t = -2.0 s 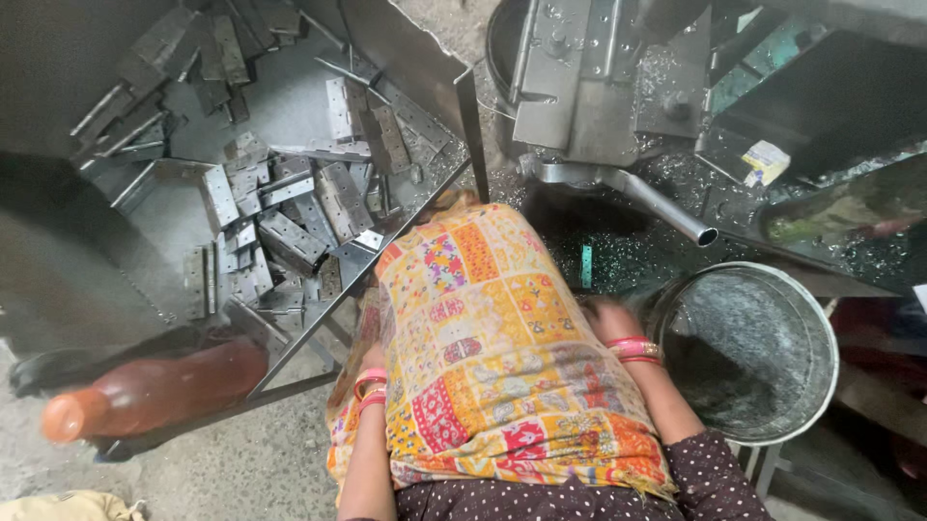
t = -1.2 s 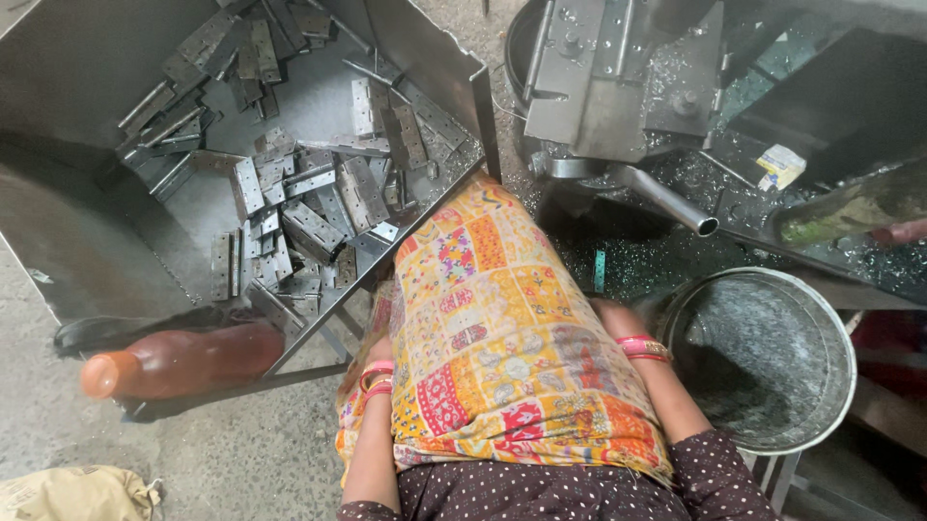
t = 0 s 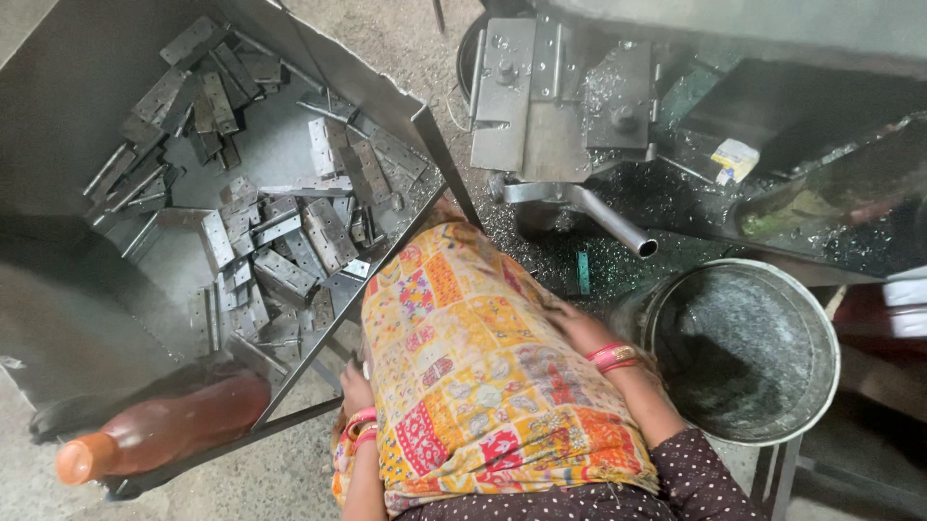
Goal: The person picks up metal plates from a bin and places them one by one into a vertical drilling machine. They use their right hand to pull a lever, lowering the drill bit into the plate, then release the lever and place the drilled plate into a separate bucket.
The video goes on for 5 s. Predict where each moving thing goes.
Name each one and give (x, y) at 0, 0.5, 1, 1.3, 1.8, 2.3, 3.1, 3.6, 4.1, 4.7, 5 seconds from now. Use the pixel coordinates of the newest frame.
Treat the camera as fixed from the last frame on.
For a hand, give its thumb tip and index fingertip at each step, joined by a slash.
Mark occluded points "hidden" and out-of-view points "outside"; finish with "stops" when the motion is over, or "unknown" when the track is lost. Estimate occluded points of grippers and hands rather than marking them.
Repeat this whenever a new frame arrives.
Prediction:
bent metal drill lever: (605, 217) (605, 217) (605, 217) (605, 217) (605, 217) (605, 217) (605, 217) (635, 175) (619, 198) (618, 233) (616, 225)
brownish steel hinge plate: (327, 234) (327, 234) (327, 234) (327, 234) (327, 234) (327, 234) (341, 213) (341, 221) (333, 202) (557, 124) (585, 136)
left hand: (362, 371)/(350, 355) (377, 365)/(353, 355) (362, 355)/(343, 353) (375, 365)/(361, 345) (369, 336)/(348, 325) (373, 267)/(359, 239) (356, 235)/(343, 216) (342, 249)/(323, 223) (339, 232)/(314, 210) (566, 162)/(538, 134) (593, 182)/(573, 154)
right hand: (557, 327)/(540, 313) (551, 326)/(535, 314) (526, 365)/(508, 344) (507, 373)/(494, 362) (509, 381)/(502, 367) (531, 367)/(521, 356) (588, 189)/(604, 160) (594, 179)/(612, 165) (592, 239)/(608, 218) (612, 261)/(633, 231) (613, 264)/(639, 242)

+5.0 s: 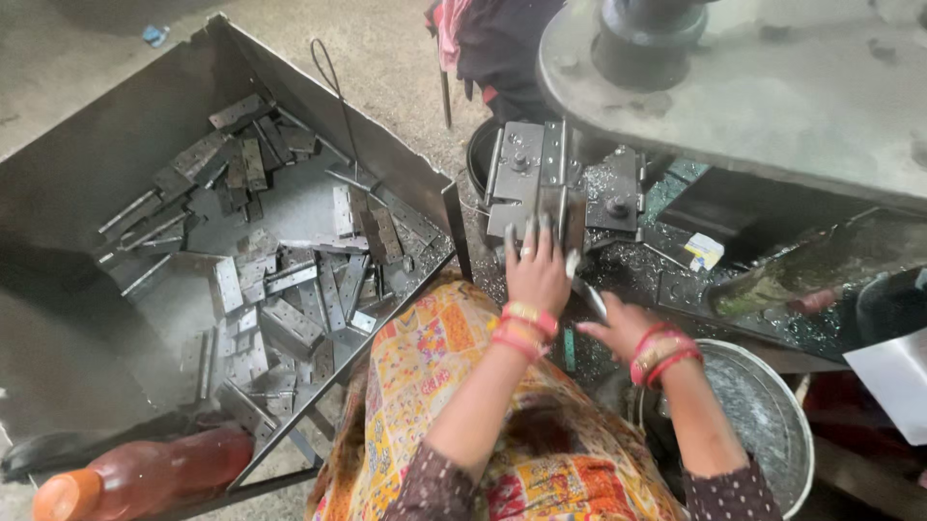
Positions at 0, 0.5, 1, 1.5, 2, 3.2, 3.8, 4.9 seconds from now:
bent metal drill lever: (587, 294) (582, 311) (578, 319) (585, 322) (581, 318) stops
brownish steel hinge plate: (561, 217) (557, 200) (557, 208) (563, 190) (558, 193) (564, 173) (561, 158) (560, 161)
left hand: (567, 256)/(550, 231) (559, 244)/(551, 225) (559, 245)/(556, 222) (568, 220)/(556, 198) (558, 235)/(552, 211) (563, 224)/(562, 214) (559, 208)/(559, 199) (554, 204)/(553, 196)
right hand: (585, 329)/(607, 311) (587, 351)/(609, 331) (589, 350)/(614, 333) (592, 354)/(614, 343) (587, 351)/(610, 345) (586, 356)/(605, 349) (590, 358)/(611, 351) (584, 345)/(604, 335)

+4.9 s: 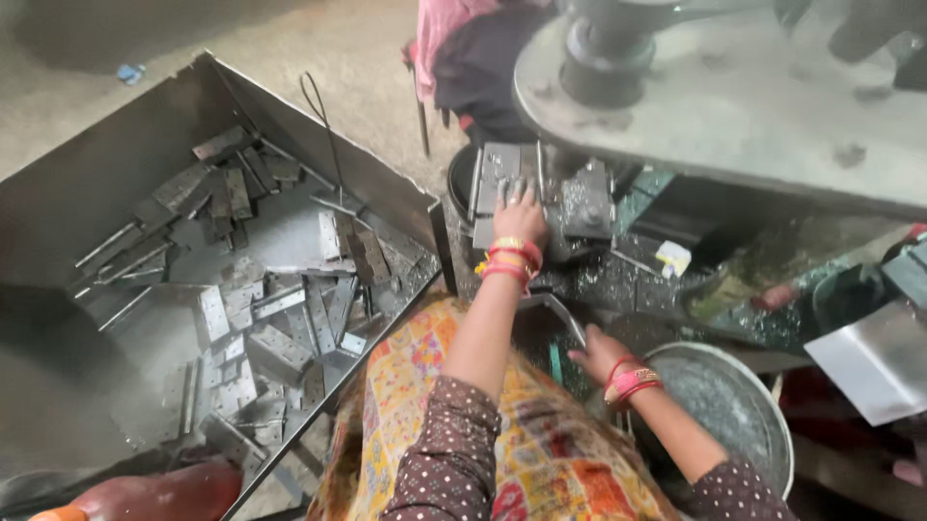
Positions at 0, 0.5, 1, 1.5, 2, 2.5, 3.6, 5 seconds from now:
bent metal drill lever: (565, 316) (564, 320) (576, 309) (569, 313) (565, 305) (567, 326) (567, 322) (581, 304)
brownish steel hinge plate: (542, 171) (543, 166) (548, 249) (506, 221) (536, 227) (542, 213) (543, 183) hidden
left hand: (537, 211)/(535, 205) (539, 212)/(537, 202) (539, 281)/(537, 260) (558, 213)/(558, 203) (555, 258)/(532, 237) (539, 256)/(533, 238) (544, 239)/(538, 220) (363, 290)/(339, 264)
right hand: (569, 347)/(587, 337) (574, 359)/(591, 351) (580, 327)/(595, 315) (576, 336)/(589, 330) (572, 332)/(592, 334) (569, 356)/(588, 355) (573, 361)/(593, 357) (586, 335)/(614, 329)

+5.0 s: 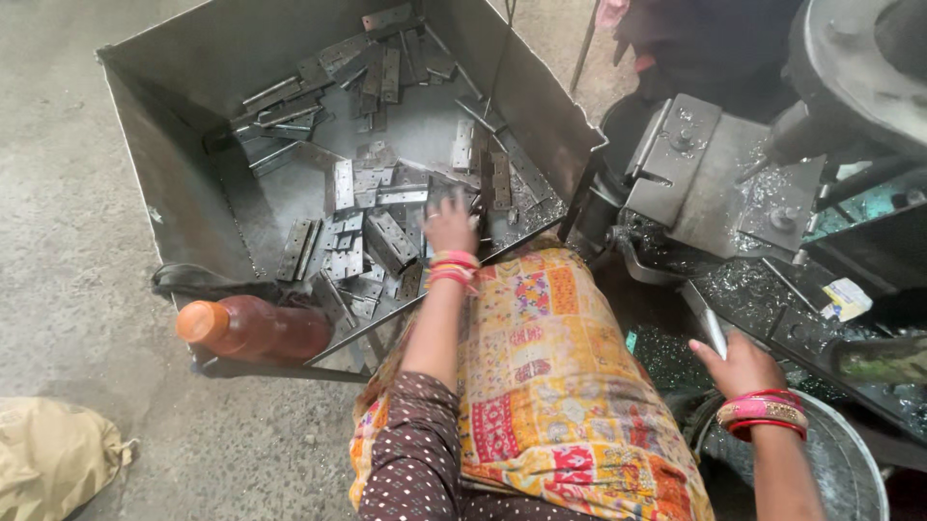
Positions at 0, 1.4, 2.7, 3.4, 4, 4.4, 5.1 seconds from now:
bent metal drill lever: (698, 308) (684, 308) (679, 317) (660, 325) (667, 318) (659, 327) (677, 310)
gray steel hinge plate: (452, 195) (668, 184) (702, 203) (698, 201) (704, 182) (707, 174) (714, 159)
left hand: (471, 222)/(457, 189) (652, 208)/(673, 177) (702, 244)/(688, 218) (681, 245)/(681, 222) (681, 235)/(683, 217) (684, 223)/(689, 203) (688, 204)/(695, 188)
right hand: (693, 342)/(726, 347) (678, 346)/(705, 352) (673, 349)/(699, 349) (655, 366)/(678, 373) (661, 360)/(686, 359) (656, 371)/(681, 366) (674, 347)/(701, 350)

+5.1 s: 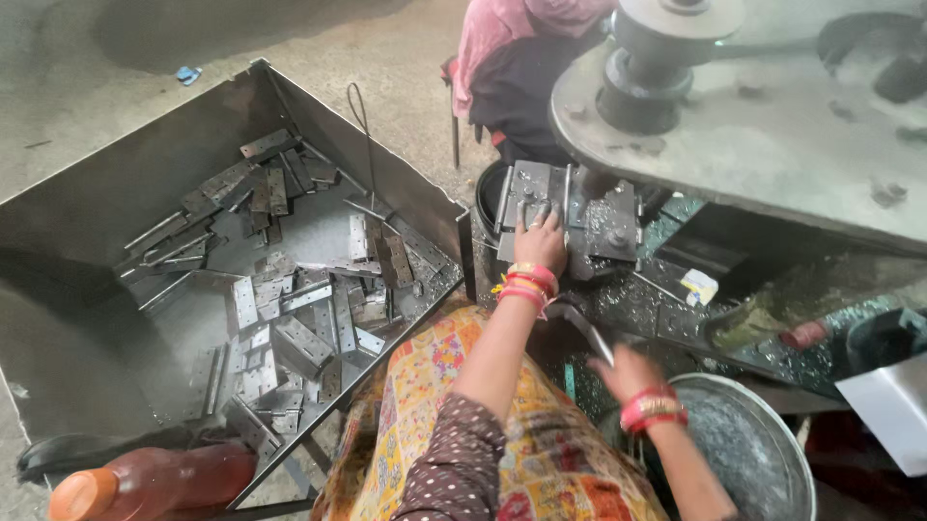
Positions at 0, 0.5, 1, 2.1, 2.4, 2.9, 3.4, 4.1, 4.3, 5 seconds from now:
bent metal drill lever: (585, 327) (588, 325) (588, 327) (582, 338) (587, 323) (584, 320) (586, 318) (598, 313) (600, 315) (587, 327)
gray steel hinge plate: (566, 197) (582, 267) (546, 228) (566, 219) (566, 223) (568, 201) (569, 189) (563, 196) stops
gray steel hinge plate: hidden hidden hidden hidden hidden hidden hidden hidden (370, 331) (515, 246)
left hand: (559, 236)/(562, 222) (567, 277)/(570, 269) (542, 250)/(535, 227) (568, 246)/(556, 229) (562, 258)/(554, 241) (565, 243)/(556, 227) (561, 234)/(561, 222) (396, 299)/(380, 284) (359, 331)/(347, 316) (502, 276)/(506, 239)
right hand: (592, 361)/(616, 357) (594, 351)/(618, 348) (593, 354)/(618, 353) (591, 368)/(610, 354) (594, 356)/(613, 350) (594, 358)/(611, 352) (594, 356)/(614, 350) (608, 360)/(640, 349) (610, 360)/(642, 350) (591, 366)/(620, 354)

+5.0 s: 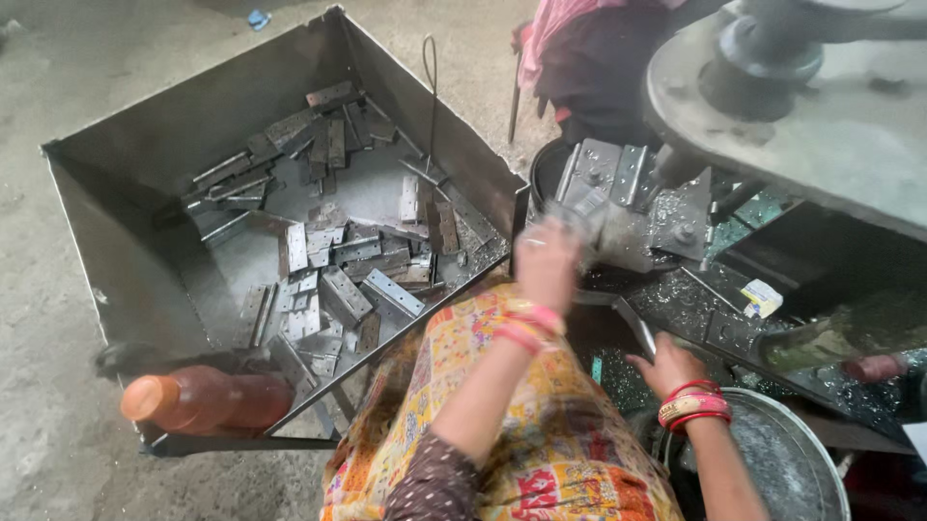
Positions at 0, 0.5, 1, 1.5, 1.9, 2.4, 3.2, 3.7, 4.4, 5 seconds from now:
bent metal drill lever: (632, 318) (642, 330) (629, 345) (630, 330) (633, 349) (622, 344) (631, 323) stops
gray steel hinge plate: (577, 223) (633, 255) (634, 230) (630, 197) (637, 223) (634, 198) (626, 210) (632, 222) (629, 225) (629, 204)
left hand: (557, 252)/(569, 214) (643, 297)/(619, 263) (631, 260)/(619, 246) (624, 242)/(616, 226) (631, 253)/(625, 236) (625, 238)/(624, 219) (618, 261)/(618, 244) (635, 246)/(637, 241) (629, 261)/(621, 234) (623, 242)/(616, 219)
right hand: (629, 357)/(661, 350) (631, 366)/(665, 356) (624, 376)/(645, 375) (626, 368)/(648, 363) (629, 382)/(656, 376) (622, 377)/(645, 371) (631, 346)/(654, 352) (628, 347)/(649, 339) (630, 352)/(651, 349) (630, 356)/(652, 358)

